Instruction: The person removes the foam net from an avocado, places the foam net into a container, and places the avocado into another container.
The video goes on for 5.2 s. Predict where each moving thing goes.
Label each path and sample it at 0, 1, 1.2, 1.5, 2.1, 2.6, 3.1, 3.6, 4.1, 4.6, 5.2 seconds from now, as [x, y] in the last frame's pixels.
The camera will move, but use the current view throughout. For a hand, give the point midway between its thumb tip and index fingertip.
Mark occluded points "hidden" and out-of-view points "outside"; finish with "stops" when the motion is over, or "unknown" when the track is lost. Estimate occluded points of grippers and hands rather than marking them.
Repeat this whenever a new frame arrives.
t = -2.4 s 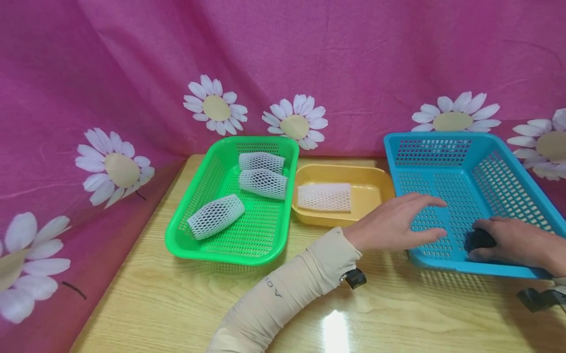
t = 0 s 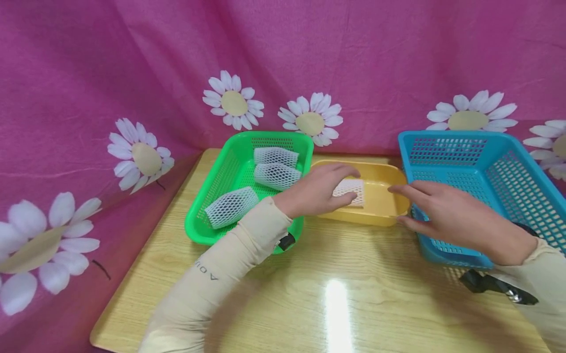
white foam net: [231, 207] [231, 207] [231, 207] [231, 207] [231, 207] [231, 207] [231, 207] [231, 207] [249, 194] [252, 196] [253, 197]
left hand: [358, 185] [322, 182] [317, 180] [306, 177] [291, 178] [266, 184] [254, 186] [244, 193] [245, 199] [248, 202] [249, 205]
right hand: [393, 207] [354, 211] [350, 212] [343, 213] [343, 210] [332, 210] [326, 209] [320, 211] [318, 213] [313, 215] [309, 212]

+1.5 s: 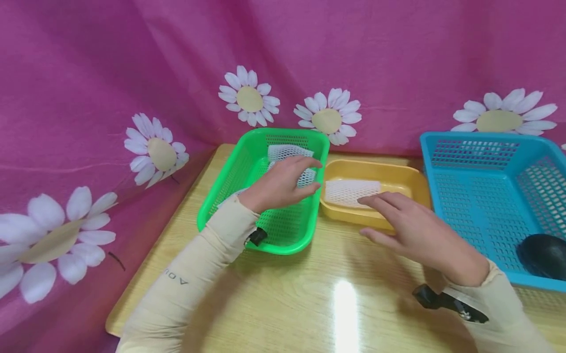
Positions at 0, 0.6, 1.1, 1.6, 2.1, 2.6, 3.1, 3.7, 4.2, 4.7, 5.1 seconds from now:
white foam net: [229, 200] [229, 200] [229, 200] [229, 200] [229, 200] [267, 195] [270, 198] [271, 198] [269, 197] [269, 196] [268, 193]
left hand: [321, 177] [305, 177] [280, 183] [268, 185] [257, 191] [258, 197] [261, 200] [262, 203] [262, 207] [260, 205] [260, 201]
right hand: [360, 217] [360, 214] [348, 213] [341, 212] [335, 213] [333, 215] [328, 217] [323, 213] [314, 212] stops

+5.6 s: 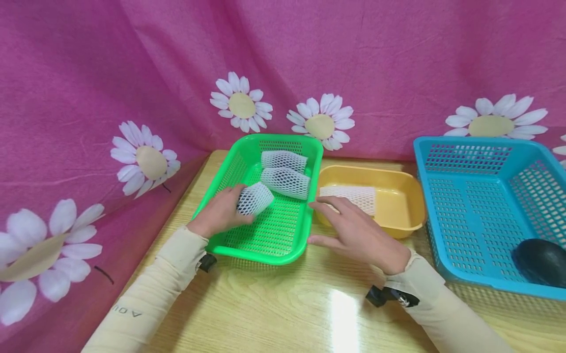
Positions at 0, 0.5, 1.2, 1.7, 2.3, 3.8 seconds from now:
dark avocado: [245, 202] [251, 198] [263, 198] [270, 200] [279, 202] [312, 214]
white foam net: [254, 199] [260, 196] [273, 195] [280, 199] [290, 200] [324, 212]
left hand: [255, 201] [263, 198] [274, 195] [280, 197] [289, 198] [323, 209]
right hand: [311, 220] [320, 222] [330, 224] [333, 225] [338, 229] [355, 233]

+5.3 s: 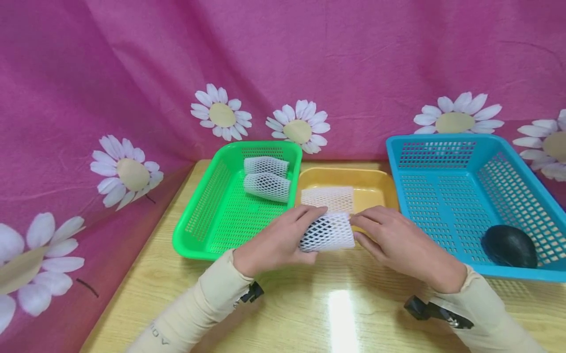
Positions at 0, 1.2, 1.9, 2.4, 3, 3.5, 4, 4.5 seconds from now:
dark avocado: [315, 234] [334, 259] [337, 264] [338, 264] [337, 263] stops
white foam net: [326, 232] [344, 256] [345, 263] [345, 264] [342, 263] stops
left hand: [324, 229] [341, 251] [344, 261] stops
right hand: [352, 227] [357, 246] [359, 258] [363, 262] [359, 267] [352, 268] [348, 265] [355, 262]

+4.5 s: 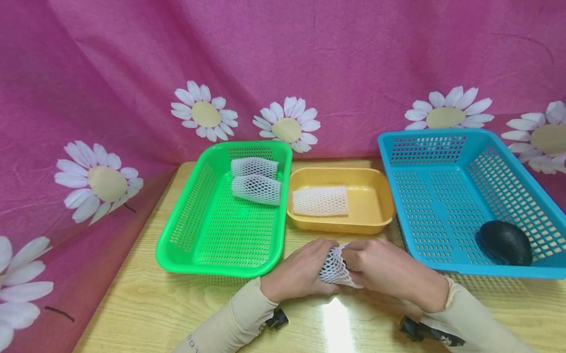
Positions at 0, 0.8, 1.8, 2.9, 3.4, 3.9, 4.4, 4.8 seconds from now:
dark avocado: [330, 267] [332, 265] [334, 266] [334, 266] [341, 265] [349, 267] stops

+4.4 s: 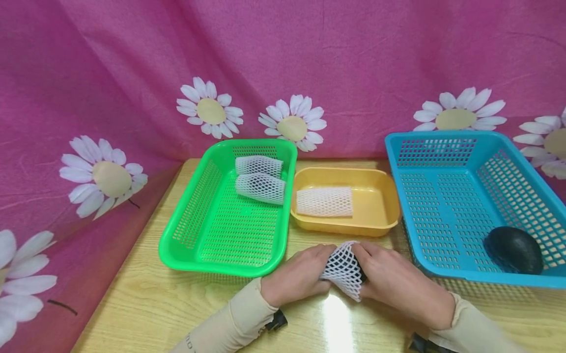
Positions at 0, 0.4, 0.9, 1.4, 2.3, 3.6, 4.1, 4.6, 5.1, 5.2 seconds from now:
dark avocado: [352, 270] [352, 269] [356, 268] [358, 269] [355, 272] [360, 275] stops
left hand: [336, 265] [335, 262] [336, 256] [329, 251] [341, 264] [330, 256] [329, 253] [331, 257] [333, 262] [332, 263]
right hand: [354, 265] [355, 266] [357, 266] [356, 267] [349, 267] [359, 273] stops

